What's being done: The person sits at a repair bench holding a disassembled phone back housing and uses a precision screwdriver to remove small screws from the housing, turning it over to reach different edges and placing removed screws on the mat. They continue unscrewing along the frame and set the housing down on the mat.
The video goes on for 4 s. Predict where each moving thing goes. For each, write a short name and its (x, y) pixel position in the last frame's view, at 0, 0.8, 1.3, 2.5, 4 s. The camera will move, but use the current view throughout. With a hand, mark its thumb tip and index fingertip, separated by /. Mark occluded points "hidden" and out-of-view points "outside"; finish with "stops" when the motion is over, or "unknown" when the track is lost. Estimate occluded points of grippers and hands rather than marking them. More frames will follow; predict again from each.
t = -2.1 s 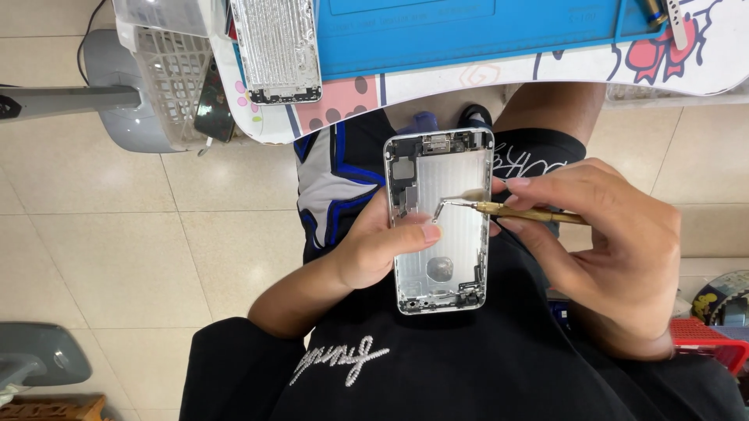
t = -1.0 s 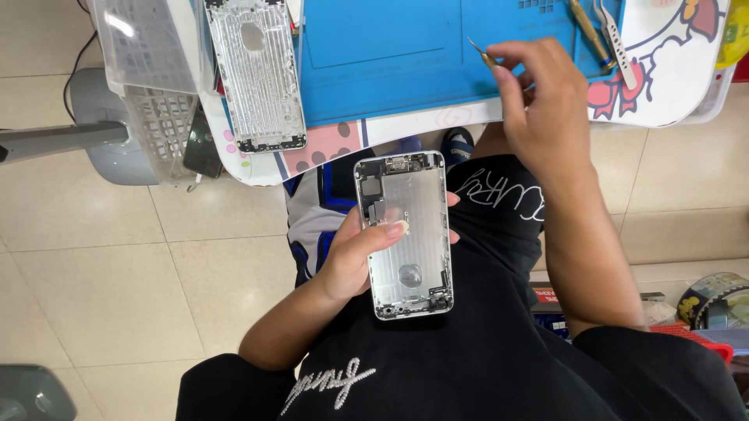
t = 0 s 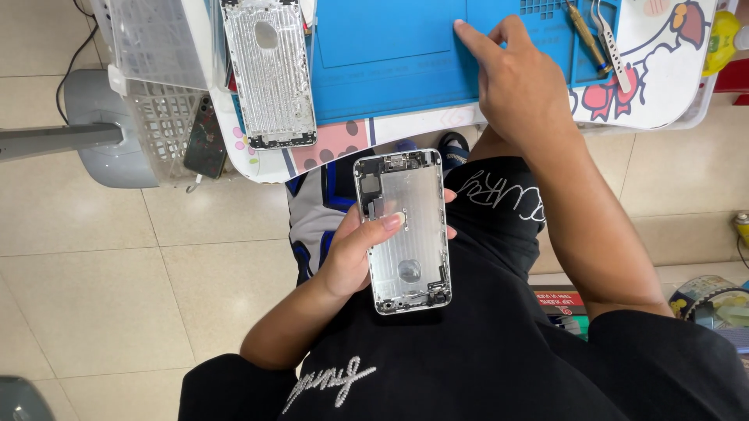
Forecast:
silver phone back housing with black components: (404, 232) (396, 249) (428, 250) (422, 162) (419, 83)
bare ribbed silver phone back housing: (270, 70) (270, 70) (270, 70) (270, 70) (289, 34)
gold precision screwdriver: (488, 68) (503, 96) (460, 237) (551, 76) (439, 158)
small silver metal bracket: (405, 218) (389, 248) (450, 264) (541, 90) (564, 79)
left hand: (396, 220)/(433, 181) (351, 193)/(427, 182) (371, 193)/(422, 186) (377, 118)/(424, 112) (340, 82)/(323, 48)
right hand: (486, 61)/(461, 26) (476, 94)/(478, 64) (445, 240)/(441, 216) (523, 84)/(530, 84) (441, 166)/(433, 136)

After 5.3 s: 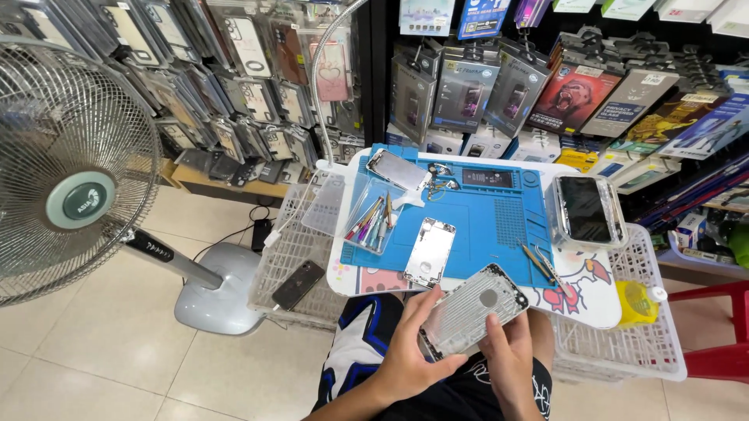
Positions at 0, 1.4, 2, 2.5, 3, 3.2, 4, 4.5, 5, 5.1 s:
bare ribbed silver phone back housing: (472, 312) (462, 384) (466, 333) (466, 326) (469, 325) (457, 305) (451, 314) (453, 325) stops
gold precision screwdriver: hidden (515, 349) (550, 315) (539, 350) (539, 351) (532, 351) (529, 354) (528, 353) (528, 352) (530, 362)
left hand: (460, 359)/(434, 286) (428, 379)/(451, 360) (439, 307)/(485, 341) (433, 302)/(484, 340) (431, 302)/(484, 340) (419, 316)/(482, 302) (435, 380)/(422, 288) (436, 406)/(420, 295) (400, 310)/(478, 340) (409, 311)/(484, 338)
right hand: (493, 317)/(501, 294) (499, 358)/(502, 344) (542, 321)/(536, 292) (537, 349)/(538, 338) (540, 352)/(541, 341) (535, 353)/(537, 342) (531, 359)/(531, 349) (530, 359)/(532, 348) (526, 357)/(530, 341) (527, 366)/(532, 350)

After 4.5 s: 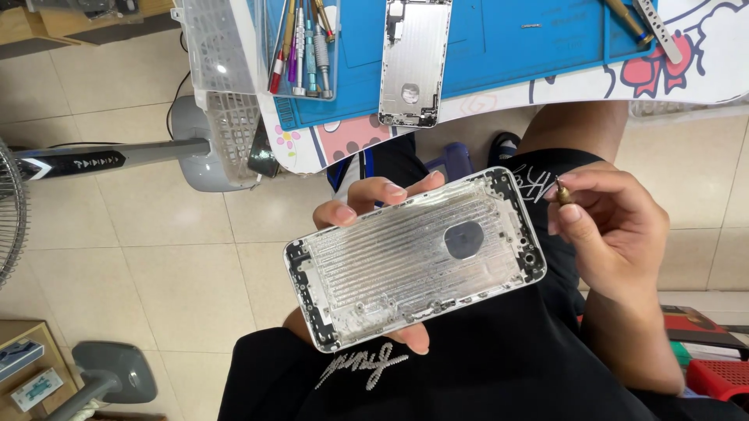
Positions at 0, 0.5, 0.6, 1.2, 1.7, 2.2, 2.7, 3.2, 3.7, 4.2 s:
bare ribbed silver phone back housing: (414, 260) (413, 257) (418, 262) (460, 274) (482, 280) (480, 278) (481, 274) (482, 270) (482, 268) (476, 258)
gold precision screwdriver: (564, 196) (564, 194) (567, 207) (613, 283) (475, 279) (473, 275) (473, 272) (472, 271) (479, 266) (468, 263)
left hand: (414, 355)/(354, 216) (345, 221)/(476, 226) (359, 220)/(483, 230) (423, 211)/(487, 237) (433, 238)/(479, 262) (432, 235)/(471, 269) (432, 230)/(471, 267) (425, 224)/(473, 252) (423, 226)/(481, 241) (415, 219)/(466, 231)
right hand: (566, 205)/(571, 188) (560, 204)/(568, 176) (561, 214)/(572, 187) (615, 297)/(635, 253) (482, 300)/(485, 275) (478, 293)/(483, 271) (481, 289)/(486, 266) (477, 280)/(486, 259) (478, 284)/(477, 268) (476, 284)/(470, 262)

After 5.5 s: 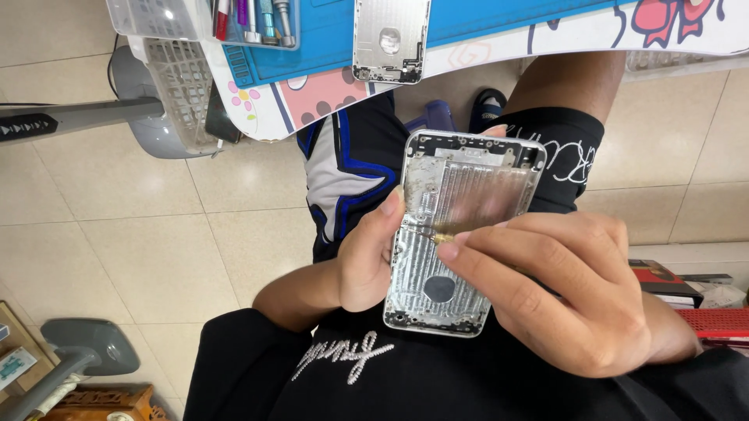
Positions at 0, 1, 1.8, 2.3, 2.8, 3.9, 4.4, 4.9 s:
bare ribbed silver phone back housing: (461, 232) (460, 228) (471, 249) (471, 245) (411, 208) (410, 201) (427, 219) (446, 235)
gold precision screwdriver: (446, 240) (468, 217) (517, 239) (549, 254) (484, 196) (433, 170) (442, 184) (461, 189)
left hand: (396, 190)/(459, 197) (431, 219)/(474, 175) (409, 194)/(463, 210) (419, 190)/(484, 200) (377, 154)/(452, 152) (371, 134)/(449, 151) (401, 144)/(466, 176) (425, 160)/(487, 201)
right hand: (460, 261)/(454, 241) (494, 228)/(489, 216) (530, 260)/(548, 227) (553, 281)/(580, 242) (497, 198)/(490, 174) (418, 178)/(412, 157) (437, 197)/(430, 178) (450, 206)/(453, 180)

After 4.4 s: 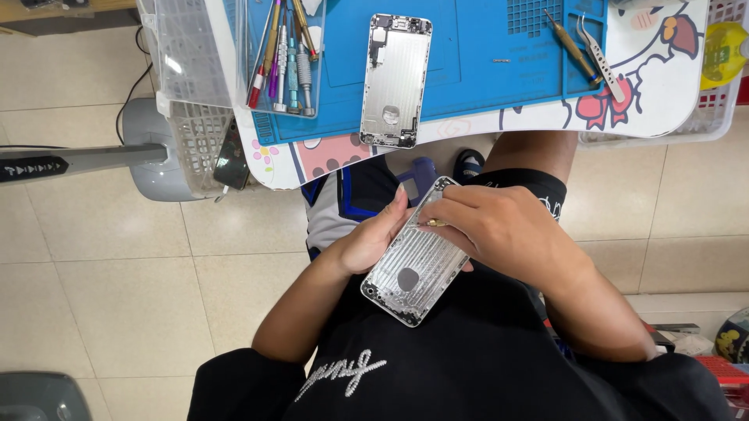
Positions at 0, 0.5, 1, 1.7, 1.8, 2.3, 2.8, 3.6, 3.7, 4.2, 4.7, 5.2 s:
bare ribbed silver phone back housing: (423, 251) (437, 265) (447, 233) outside outside outside outside stops
gold precision screwdriver: (435, 222) (451, 227) (519, 200) (586, 194) (586, 195) (570, 199) (504, 220) (459, 292) (459, 293) (457, 298) stops
tiny thin metal phone part: hidden hidden (485, 208) (544, 192) (544, 193) (527, 199) (466, 237) (425, 323) (425, 324) (423, 329) stops
left hand: (398, 188)/(452, 216) (418, 202)/(470, 238) (443, 219)/(473, 185) outside outside outside (436, 218)/(440, 199) (449, 301)/(447, 275) (448, 302)/(447, 277) (444, 309)/(438, 288) stops
right hand: (432, 233)/(426, 217) (442, 241)/(445, 219) (492, 213)/(502, 198) (554, 194)/(557, 192) (554, 194)/(557, 193) (537, 203)/(541, 199) (476, 233)/(480, 235) (436, 320)/(433, 301) (435, 321)/(434, 304) (435, 326)/(437, 315) stops

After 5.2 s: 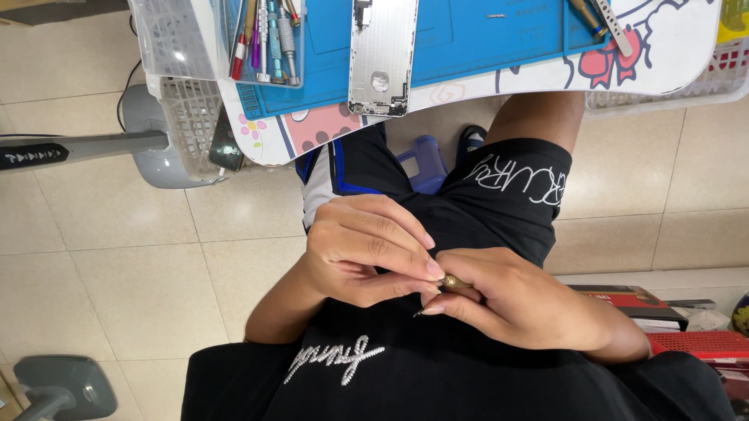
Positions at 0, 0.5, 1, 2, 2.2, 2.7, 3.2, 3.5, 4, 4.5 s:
silver phone back housing with black components: (383, 49) (383, 49) (383, 49) (386, 51) (390, 80) (450, 223) (447, 255) (449, 268) (452, 276) (428, 266)
gold precision screwdriver: (454, 284) (467, 247) (480, 244) (518, 208) (519, 202) (569, 231) (592, 245) (605, 260) (603, 272) (562, 261)
tiny thin metal phone part: (418, 313) (434, 274) (436, 268) (480, 213) (481, 207) (503, 231) (532, 261) (553, 283) (552, 294) hidden
left hand: (435, 291)/(432, 271) (431, 303)/(429, 268) (436, 288)/(426, 270) (404, 105)/(344, 16) (400, 130)/(330, 30) (424, 285)/(424, 140) (398, 201)/(471, 181) (392, 211)/(474, 197) (392, 233)/(473, 199) (413, 203)/(475, 211)
right hand: (430, 314)/(430, 298) (437, 273)/(442, 271) (444, 266)/(442, 258) (487, 212)/(488, 216) (490, 206)/(489, 210) (530, 226)/(529, 223) (554, 247)/(551, 247) (560, 269)/(558, 269) (558, 277)/(555, 279) (524, 266)/(527, 267)

